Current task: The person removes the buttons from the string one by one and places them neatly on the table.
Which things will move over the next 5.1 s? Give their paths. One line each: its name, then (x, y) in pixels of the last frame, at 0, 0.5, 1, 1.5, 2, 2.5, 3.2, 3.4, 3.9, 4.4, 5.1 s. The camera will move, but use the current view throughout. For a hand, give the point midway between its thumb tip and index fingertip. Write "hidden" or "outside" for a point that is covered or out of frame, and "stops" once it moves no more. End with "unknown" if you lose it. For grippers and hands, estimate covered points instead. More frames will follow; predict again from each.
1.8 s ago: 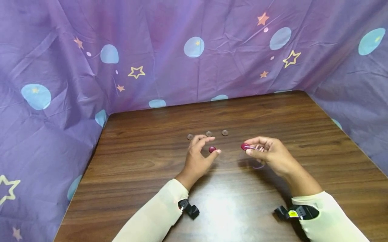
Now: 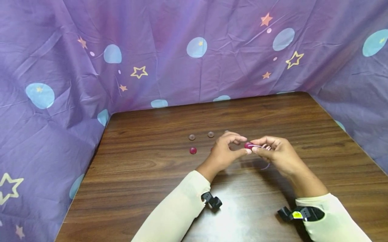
magenta button: (249, 145) (248, 146) (247, 146) (246, 147) (241, 146) (236, 145) (232, 146) (232, 146) (231, 147) stops
left hand: (252, 145) (253, 147) (252, 148) (252, 148) (247, 147) (241, 146) (237, 147) stops
right hand: (256, 146) (256, 145) (256, 146) (260, 144) (262, 142) (263, 141) (263, 141) (264, 141) (263, 141) (262, 142) (260, 144)

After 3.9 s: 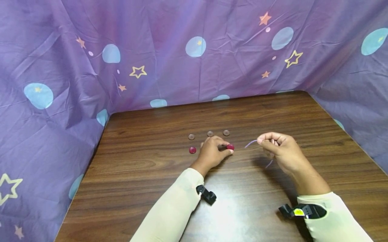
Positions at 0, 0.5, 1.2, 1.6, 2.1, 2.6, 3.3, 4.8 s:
lilac string with buttons: (259, 141) (259, 142) (258, 143) (258, 143) (261, 144) (259, 145) (257, 147) (253, 155)
left hand: (236, 147) (236, 147) (235, 148) (235, 147) (235, 146) (234, 148) (229, 150) (238, 160)
right hand: (262, 140) (261, 141) (259, 143) (259, 143) (257, 144) (260, 144) (257, 142) (246, 156)

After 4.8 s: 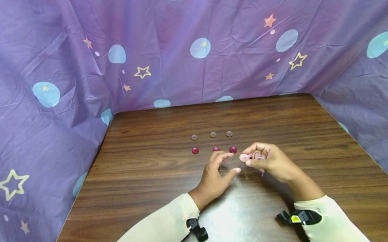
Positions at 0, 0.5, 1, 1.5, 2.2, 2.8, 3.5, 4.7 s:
light pink button: (244, 157) (240, 160) (238, 162) (236, 161) (233, 164) (223, 164) (206, 160) (196, 159)
lilac string with buttons: (256, 157) (254, 159) (253, 160) (251, 159) (247, 159) stops
left hand: (241, 161) (242, 161) (242, 163) (241, 162) (237, 164) (228, 165) (212, 161) (202, 158)

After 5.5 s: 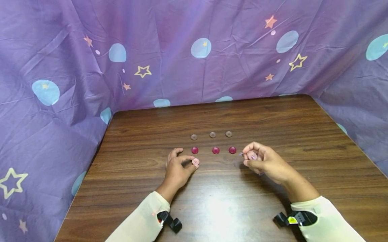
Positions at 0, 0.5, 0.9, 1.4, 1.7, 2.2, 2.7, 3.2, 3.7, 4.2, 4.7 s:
light pink button: (251, 155) (251, 152) (252, 151) (252, 151) (249, 154) (247, 156) (245, 157) stops

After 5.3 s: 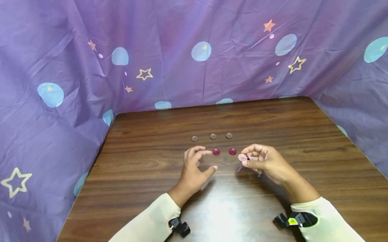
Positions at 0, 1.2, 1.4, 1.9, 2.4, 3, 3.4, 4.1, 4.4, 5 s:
light pink button: (243, 157) (239, 158) (239, 159) (237, 158) (236, 159) (235, 158) (232, 158) (226, 156) (224, 156) (219, 156)
left hand: (219, 160) (242, 159) (243, 159) (242, 159) (241, 160) (240, 158) (237, 158) (231, 157) (229, 157) (224, 157)
right hand: (246, 158) (245, 158) (245, 158) (246, 158) (246, 159) (247, 158) (249, 157) (251, 155) stops

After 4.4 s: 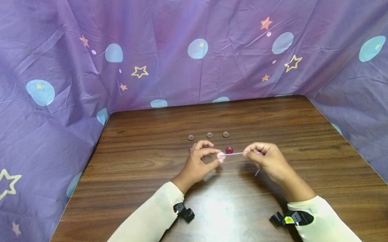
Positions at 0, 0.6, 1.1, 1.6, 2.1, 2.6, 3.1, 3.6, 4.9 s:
light pink button: (221, 155) (216, 155) (214, 157) (213, 159) (213, 161) (214, 163) stops
left hand: (226, 156) (221, 156) (219, 158) (218, 159) (219, 160) stops

